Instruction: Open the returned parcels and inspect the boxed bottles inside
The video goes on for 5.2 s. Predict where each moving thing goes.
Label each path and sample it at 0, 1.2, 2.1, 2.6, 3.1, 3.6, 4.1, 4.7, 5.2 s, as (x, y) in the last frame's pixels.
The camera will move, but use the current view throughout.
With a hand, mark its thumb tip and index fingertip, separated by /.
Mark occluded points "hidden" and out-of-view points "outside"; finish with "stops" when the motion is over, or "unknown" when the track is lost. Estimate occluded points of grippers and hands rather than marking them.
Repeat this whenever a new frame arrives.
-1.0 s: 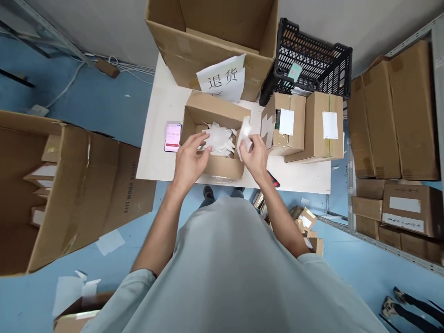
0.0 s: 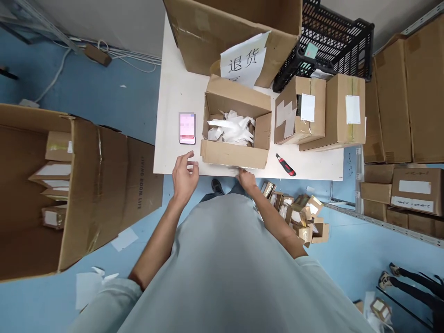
open cardboard box with white paper scraps: (237, 126) (241, 116) (249, 166) (309, 219) hidden hidden hidden hidden hidden
long taped parcel with white labels: (300, 111) (300, 111) (300, 111) (300, 111) (300, 111) (300, 111) (300, 111) (293, 116) (277, 124)
left hand: (196, 163)/(195, 151) (218, 128)/(188, 102) (229, 174)/(221, 160) (288, 209)/(289, 193) (326, 231)/(326, 220) (311, 196)/(304, 189) (298, 141)/(292, 137) (278, 123)/(264, 109) (259, 134)/(251, 121)
right hand: (237, 176)/(238, 171) (261, 149)/(269, 132) (270, 185)/(273, 177) (313, 246)/(317, 240) unknown

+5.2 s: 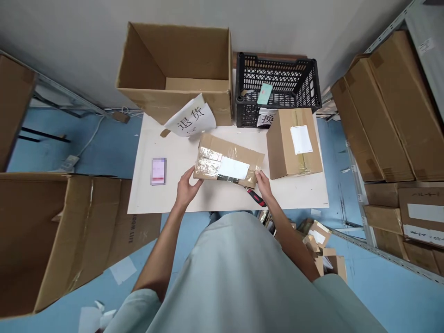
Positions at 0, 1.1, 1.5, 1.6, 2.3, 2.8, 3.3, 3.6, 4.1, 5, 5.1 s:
long taped parcel with white labels: (229, 162) (207, 183) (210, 165) (209, 166) (204, 181) (207, 184) (219, 180) (211, 182) (183, 176) (207, 187) (205, 185)
left hand: (203, 178)/(197, 165) (169, 184)/(173, 184) (176, 181)/(179, 177) (175, 182)/(182, 179) (161, 187)/(168, 181) (174, 194)/(168, 183) (195, 205)/(195, 183) (178, 194)/(178, 182) (145, 185)/(150, 182) (167, 191)/(170, 191) (164, 187)/(167, 187)
right hand: (256, 170)/(251, 168) (223, 174)/(229, 173) (225, 177)/(228, 177) (225, 180)/(228, 180) (226, 185)/(234, 177) (229, 184)/(234, 180) (250, 182)/(252, 183) (232, 182)/(236, 182) (159, 192)/(164, 178) (230, 183)/(233, 186) (228, 181)/(231, 184)

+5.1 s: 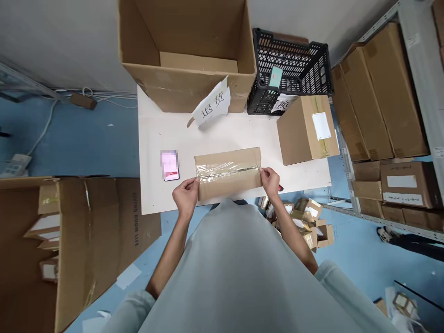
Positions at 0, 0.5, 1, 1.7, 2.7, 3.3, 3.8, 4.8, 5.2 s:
long taped parcel with white labels: (228, 174) (217, 169) (214, 169) (214, 169) (222, 169) stops
large parcel with yellow tape and white label: (309, 130) (309, 130) (310, 129) (291, 126) stops
red and black utility knife: (280, 188) (280, 188) (280, 188) (280, 188) (246, 161) (197, 171) (195, 170) (211, 168) (238, 169)
left hand: (198, 179)/(198, 179) (199, 172)/(193, 163) (295, 160)/(292, 148) (294, 164)/(286, 150) (191, 176)/(191, 170) stops
right hand: (260, 167)/(259, 170) (267, 165)/(264, 165) (330, 149)/(336, 148) (306, 154)/(303, 150) (244, 165)/(240, 161) (204, 173)/(202, 172) (200, 170)/(200, 171) (216, 170)/(212, 173) (232, 176)/(233, 175)

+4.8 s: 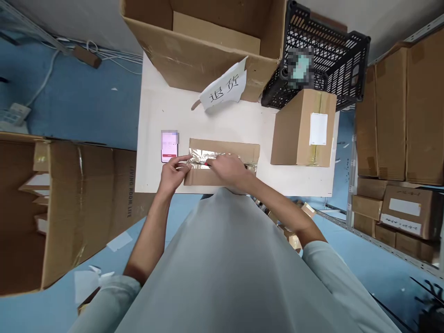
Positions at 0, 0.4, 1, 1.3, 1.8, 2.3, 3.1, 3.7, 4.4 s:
long taped parcel with white labels: (222, 163) (223, 162) (221, 165) (222, 168) (222, 167) (227, 146) (227, 158) stops
red and black utility knife: (210, 163) (240, 167) (264, 177) (264, 179) (269, 178) (273, 167) (274, 159) (264, 168) (203, 164)
left hand: (191, 165)/(191, 157) (191, 166)/(192, 157) (188, 164)/(186, 154) (193, 165)/(191, 154) (198, 161)/(193, 154) (192, 145)/(189, 143) (200, 137)/(199, 142) (197, 167)/(189, 158) (194, 167)/(194, 155)
right hand: (215, 165)/(211, 166) (232, 173)/(233, 171) (262, 179)/(261, 178) (259, 177)/(262, 181) (266, 168)/(265, 177) (269, 154)/(267, 169) (267, 146)/(267, 160) (260, 166)/(260, 168) (206, 163)/(207, 162)

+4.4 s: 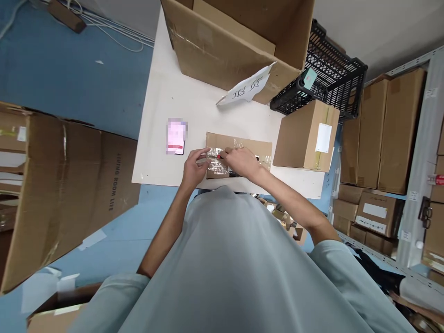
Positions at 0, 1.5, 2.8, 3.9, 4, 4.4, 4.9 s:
long taped parcel with white labels: (238, 157) (235, 160) (227, 155) (236, 154) stops
red and black utility knife: (222, 158) (270, 169) (270, 160) (267, 162) (266, 160) (273, 154) (273, 169)
left hand: (210, 160)/(210, 149) (214, 151)/(210, 147) (201, 155)/(197, 150) (252, 154)/(257, 139) (252, 154)/(257, 140) (252, 155)/(258, 141) (238, 161)/(236, 147)
right hand: (225, 158)/(224, 157) (270, 172)/(260, 168) (269, 162)/(264, 159) (268, 165)/(263, 157) (268, 163)/(263, 155) (276, 157)/(273, 152) (273, 170)/(268, 169)

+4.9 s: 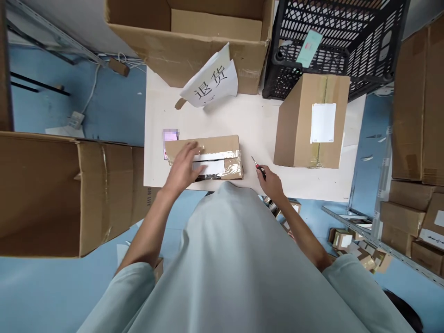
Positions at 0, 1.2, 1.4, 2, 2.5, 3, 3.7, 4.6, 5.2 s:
long taped parcel with white labels: (205, 159) (210, 161) (210, 162) (208, 164) (208, 169) (205, 162) (206, 158) (218, 152) (219, 148)
red and black utility knife: (260, 169) (189, 175) (190, 174) (192, 174) (191, 178) (264, 165) (256, 165) (265, 175) (265, 175)
left hand: (206, 165)/(204, 150) (194, 159)/(190, 147) (198, 165)/(199, 149) (191, 165)/(196, 153) (187, 160)/(194, 154) (185, 139)/(186, 127) (192, 169)/(193, 158) (203, 178)/(209, 164) (212, 171)/(216, 157)
right hand: (258, 170)/(257, 169) (187, 181)/(187, 169) (188, 181)/(188, 170) (185, 179)/(189, 166) (185, 183)/(187, 167) (252, 172)/(258, 158) (245, 166)/(246, 157) (235, 179)/(231, 160) (233, 176)/(234, 161)

